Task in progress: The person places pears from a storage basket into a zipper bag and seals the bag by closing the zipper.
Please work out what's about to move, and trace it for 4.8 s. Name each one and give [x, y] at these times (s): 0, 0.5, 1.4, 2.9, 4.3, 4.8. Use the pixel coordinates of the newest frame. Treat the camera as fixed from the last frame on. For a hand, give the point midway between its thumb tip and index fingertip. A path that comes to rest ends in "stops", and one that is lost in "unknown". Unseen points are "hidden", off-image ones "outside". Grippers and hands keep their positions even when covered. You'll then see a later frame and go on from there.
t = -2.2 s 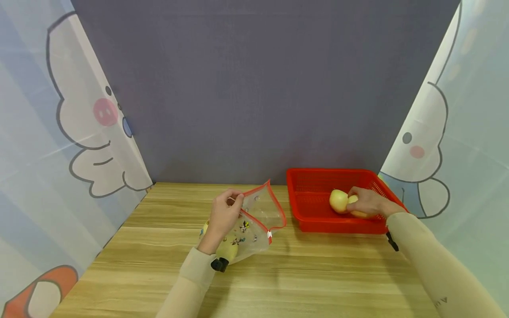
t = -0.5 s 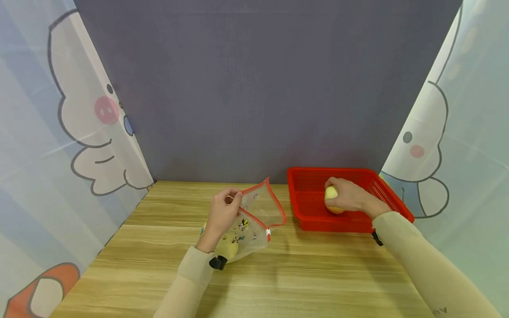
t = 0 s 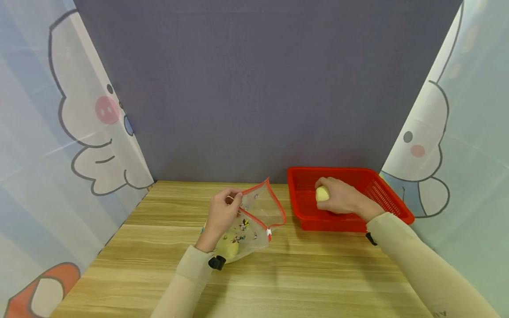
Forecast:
yellow pear: [324, 196] [317, 197] [299, 201] [273, 206] [245, 242] [245, 242]
left hand: [242, 197] [242, 197] [240, 196] [240, 196] [230, 192] [234, 195]
right hand: [321, 200] [314, 203] [295, 206] [267, 209] [259, 207] [269, 204]

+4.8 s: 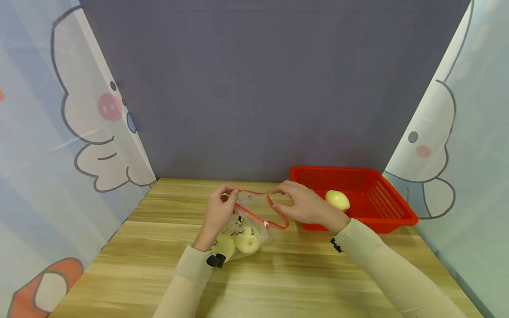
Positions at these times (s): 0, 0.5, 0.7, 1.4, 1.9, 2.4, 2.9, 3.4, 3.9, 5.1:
right hand: [271, 203] [284, 198] [291, 197] [306, 188] [315, 187] [321, 189] [327, 196] [334, 203] [328, 210] [328, 201]

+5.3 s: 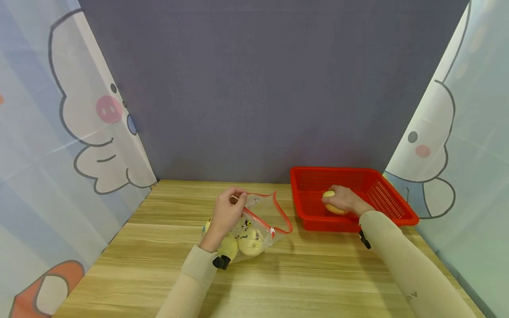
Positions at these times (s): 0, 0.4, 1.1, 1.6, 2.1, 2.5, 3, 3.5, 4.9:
yellow pear: [334, 202] [333, 200] [326, 198] [319, 198] [306, 199] [296, 203] [286, 211] [281, 215] [272, 229]
right hand: [329, 199] [329, 195] [321, 193] [314, 194] [301, 194] [288, 200] [278, 208] [272, 213] [272, 203]

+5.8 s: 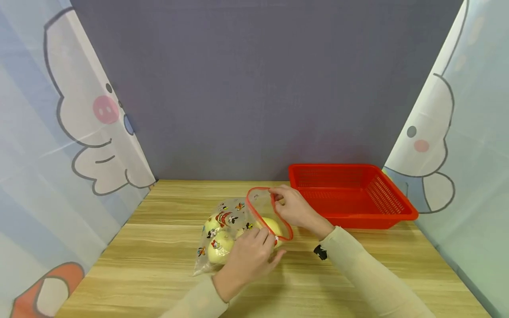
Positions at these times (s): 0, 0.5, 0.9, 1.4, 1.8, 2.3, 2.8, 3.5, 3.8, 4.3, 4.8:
clear zipper bag with red seal: [239, 225] [239, 219] [249, 215] [246, 211] [253, 210] [257, 211] [263, 209] [262, 208] [262, 208] [259, 210] [257, 211]
yellow pear: [243, 234] [243, 233] [244, 231] [245, 230] [250, 230] [253, 229] [259, 227] stops
yellow pear: [271, 229] [264, 220] [259, 220] [268, 217] [275, 226] [281, 230] [287, 227] stops
left hand: [275, 251] [260, 232] [240, 212] [218, 190] [213, 181] [210, 178] [216, 177] stops
right hand: [272, 199] [274, 200] [275, 203] [284, 186] [295, 183] [301, 184] [308, 179] [277, 174] [249, 173] [223, 172] [218, 174]

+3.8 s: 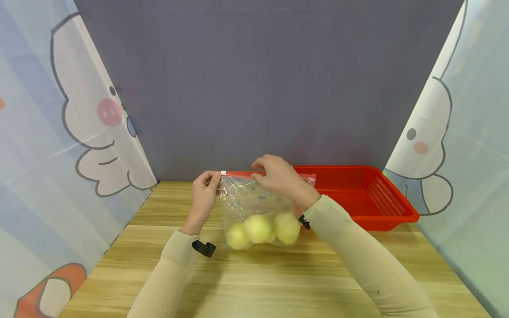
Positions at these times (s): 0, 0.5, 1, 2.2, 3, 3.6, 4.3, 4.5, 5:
right hand: [249, 174] [224, 174] [218, 175] [230, 178] [241, 179] [246, 179] [250, 179] [253, 180] [257, 180]

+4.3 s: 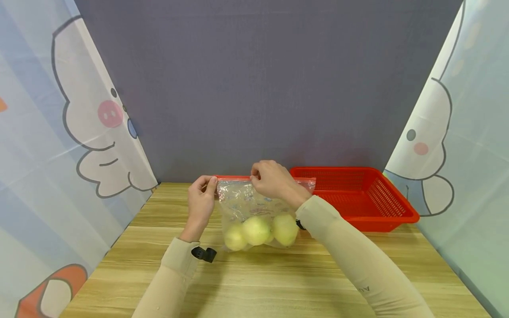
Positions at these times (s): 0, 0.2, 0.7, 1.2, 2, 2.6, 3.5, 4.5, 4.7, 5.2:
right hand: [250, 180] [253, 180] [257, 181] [262, 182] [268, 183] [272, 183] [278, 184] [283, 183] [285, 184] [289, 183]

